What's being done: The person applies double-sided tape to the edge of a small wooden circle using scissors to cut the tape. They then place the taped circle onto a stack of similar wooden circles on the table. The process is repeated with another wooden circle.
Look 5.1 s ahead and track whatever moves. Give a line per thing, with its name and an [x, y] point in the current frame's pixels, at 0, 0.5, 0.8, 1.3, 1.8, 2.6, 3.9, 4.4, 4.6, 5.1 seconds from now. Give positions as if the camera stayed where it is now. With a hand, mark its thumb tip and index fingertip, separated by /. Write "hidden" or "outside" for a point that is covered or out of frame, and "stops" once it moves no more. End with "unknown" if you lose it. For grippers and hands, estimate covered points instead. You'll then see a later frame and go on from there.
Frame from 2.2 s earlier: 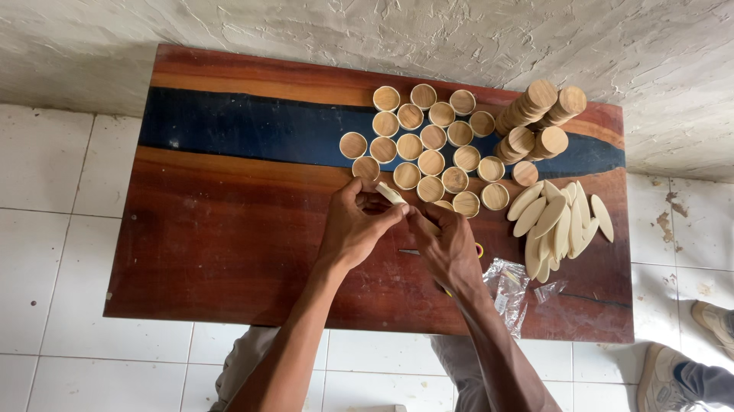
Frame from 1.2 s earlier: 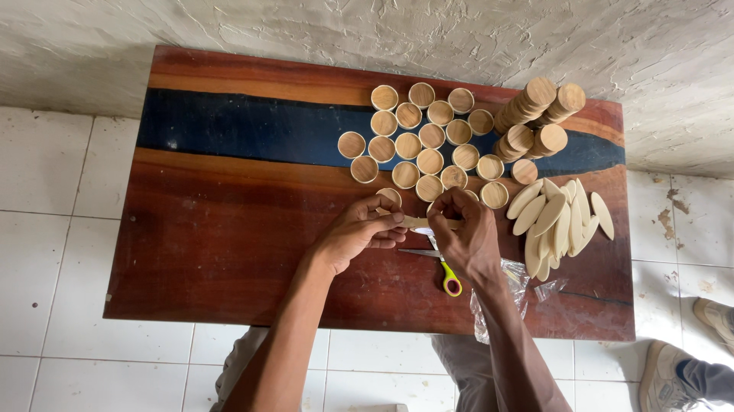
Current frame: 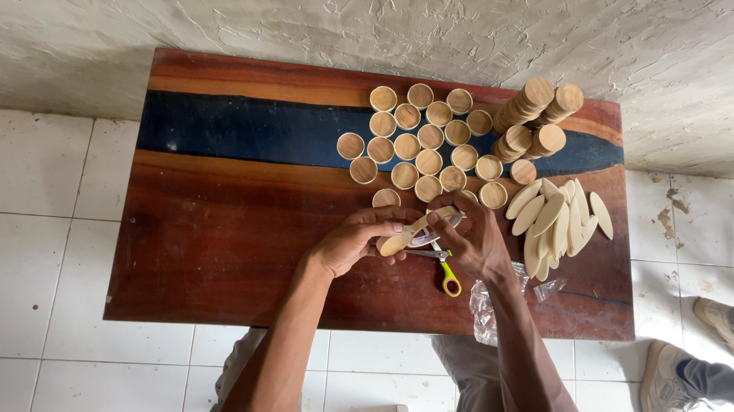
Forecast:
roll of cream tape: [437, 224] [412, 187] [389, 163] [371, 140] [399, 153] [432, 187] [441, 200] [442, 202] [443, 201] [431, 193]
yellow-handled scissors: [443, 259] [443, 259] [443, 259] [438, 251] [437, 256] [472, 258] [458, 258] [452, 261] [449, 259] [462, 258]
small wooden circle: [393, 243] [387, 227] [384, 202] [375, 190] [390, 208] [410, 236] [416, 249] [412, 251] [410, 251] [403, 244]
left hand: [406, 229]/[420, 219] [398, 219]/[407, 187] [395, 217]/[398, 181] [390, 215]/[383, 164] [400, 235]/[400, 174] [415, 267]/[431, 204] [422, 282]/[442, 214] [414, 284]/[436, 212] [411, 285]/[432, 212] [404, 276]/[423, 201]
right hand: [426, 221]/[424, 213] [445, 252]/[460, 237] [454, 282]/[454, 242] [455, 274]/[446, 248] [454, 276]/[434, 249] [505, 290]/[461, 251] [480, 286]/[453, 252] [484, 289]/[446, 254] [485, 291]/[443, 252] [492, 286]/[459, 246]

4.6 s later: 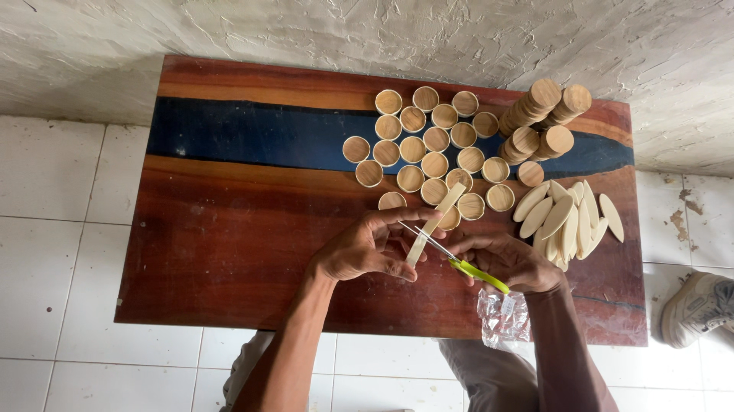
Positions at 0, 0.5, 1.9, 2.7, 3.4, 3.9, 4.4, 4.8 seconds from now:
roll of cream tape: [448, 203] [436, 195] [448, 204] [431, 193] [408, 154] [439, 169] [407, 157] [390, 179]
yellow-handled scissors: [454, 261] [468, 260] [444, 251] [490, 251] [450, 262] stops
small wooden circle: [415, 253] [408, 246] [416, 251] [414, 245] [417, 220] [444, 237] [469, 237] [495, 231]
left hand: [417, 287]/[437, 214] [409, 278]/[428, 203] [417, 286]/[439, 213] [412, 280]/[428, 198] [427, 251]/[415, 162] [450, 268]/[459, 182] [439, 248]/[417, 161] [407, 211]/[393, 159]
right hand: [491, 294]/[449, 254] [499, 289]/[465, 248] [479, 279]/[442, 244] [511, 295]/[477, 243] [445, 248]/[447, 210] [448, 223]/[442, 202] [459, 253]/[466, 216] [470, 228]/[467, 223]

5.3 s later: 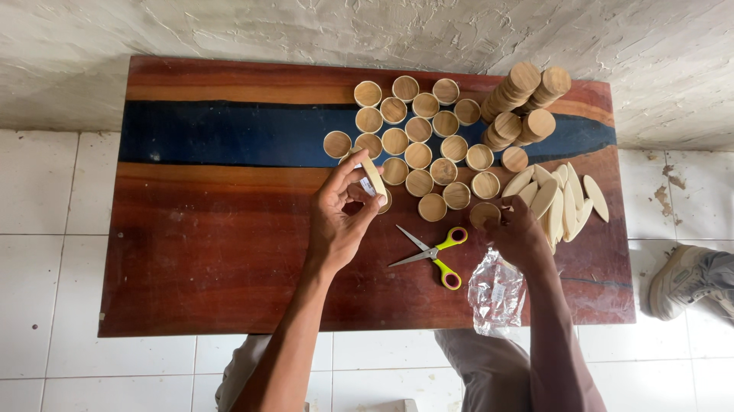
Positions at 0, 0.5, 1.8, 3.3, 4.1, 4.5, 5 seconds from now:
roll of cream tape: [370, 179] [371, 178] [393, 199] [412, 193] [411, 193] [424, 197] [401, 230]
small wooden circle: [514, 159] [514, 159] [415, 209] [357, 204] [370, 214] [360, 212] [374, 204]
left hand: [386, 199]/[366, 150] [385, 200]/[369, 152] [385, 199]/[382, 191] [391, 200]/[384, 186] [399, 199]/[402, 201] [360, 184]/[365, 152] [370, 211]/[371, 200]
right hand: [490, 221]/[494, 210] [497, 202]/[503, 184] [411, 234]/[435, 188] [418, 212]/[414, 211] [409, 210]/[403, 196] [426, 210]/[419, 204] [391, 226]/[387, 231]

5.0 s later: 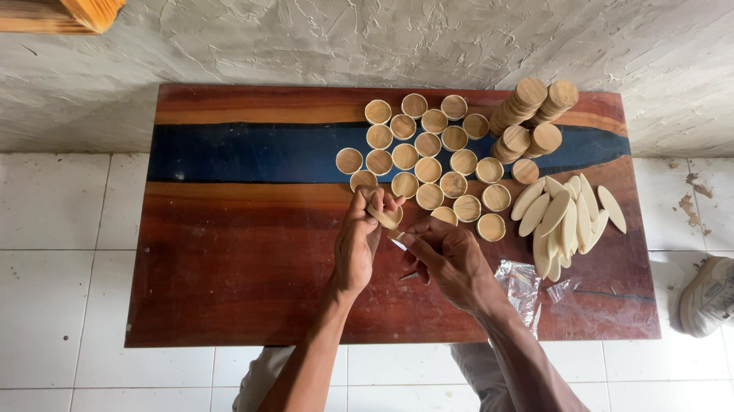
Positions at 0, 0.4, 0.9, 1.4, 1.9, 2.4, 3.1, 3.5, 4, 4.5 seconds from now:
left hand: [378, 224]/[380, 214] [383, 228]/[384, 219] [381, 230]/[382, 222] [380, 232]/[381, 221] [378, 234]/[379, 222] [381, 236]/[382, 226] [406, 240]/[390, 230] [408, 231]/[398, 223] [404, 226]/[391, 215] [391, 228]/[374, 214]
right hand: [399, 238]/[395, 244] [401, 237]/[396, 244] [396, 236]/[392, 249] [395, 236]/[390, 243] [396, 236]/[390, 243] [399, 236]/[392, 241] [396, 236]/[394, 244] [401, 236]/[398, 246] [417, 245]/[403, 237] [409, 249]/[429, 259]

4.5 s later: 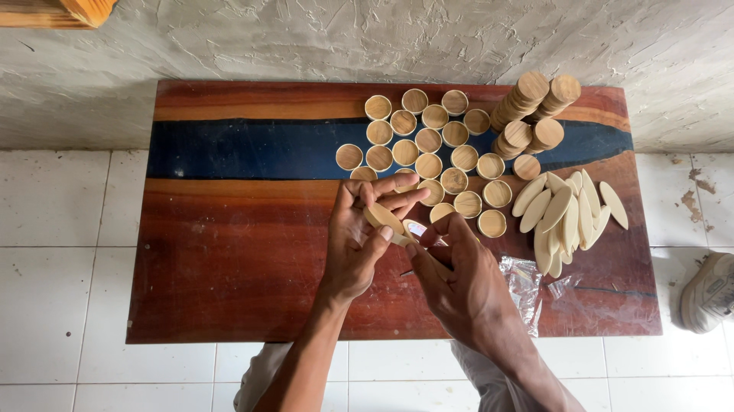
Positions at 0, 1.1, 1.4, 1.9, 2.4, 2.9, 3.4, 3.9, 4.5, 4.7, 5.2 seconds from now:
roll of cream tape: [421, 237] [429, 240] [432, 240] [431, 239] [432, 240] [432, 240] [434, 240] [453, 232] [460, 232] [460, 231] [452, 233]
small wooden circle: [383, 220] [380, 213] [382, 213] [382, 214] [384, 215] [385, 216] [385, 216] [401, 203] [409, 203] [407, 203] [396, 200]
left hand: [391, 225]/[374, 210] [380, 217]/[382, 215] [381, 219]/[384, 217] [383, 219]/[385, 218] [385, 222]/[387, 219] [387, 223]/[391, 223] [379, 229]/[391, 219] [392, 226]/[401, 199] [403, 230]/[399, 168] [413, 245]/[398, 169] [409, 227]/[381, 175]
right hand: [409, 246]/[429, 256] [409, 239]/[432, 248] [408, 237]/[435, 246] [406, 237]/[435, 247] [405, 236]/[437, 249] [404, 235]/[438, 248] [403, 240]/[433, 245] [414, 233]/[436, 229] [415, 232]/[440, 233] stops

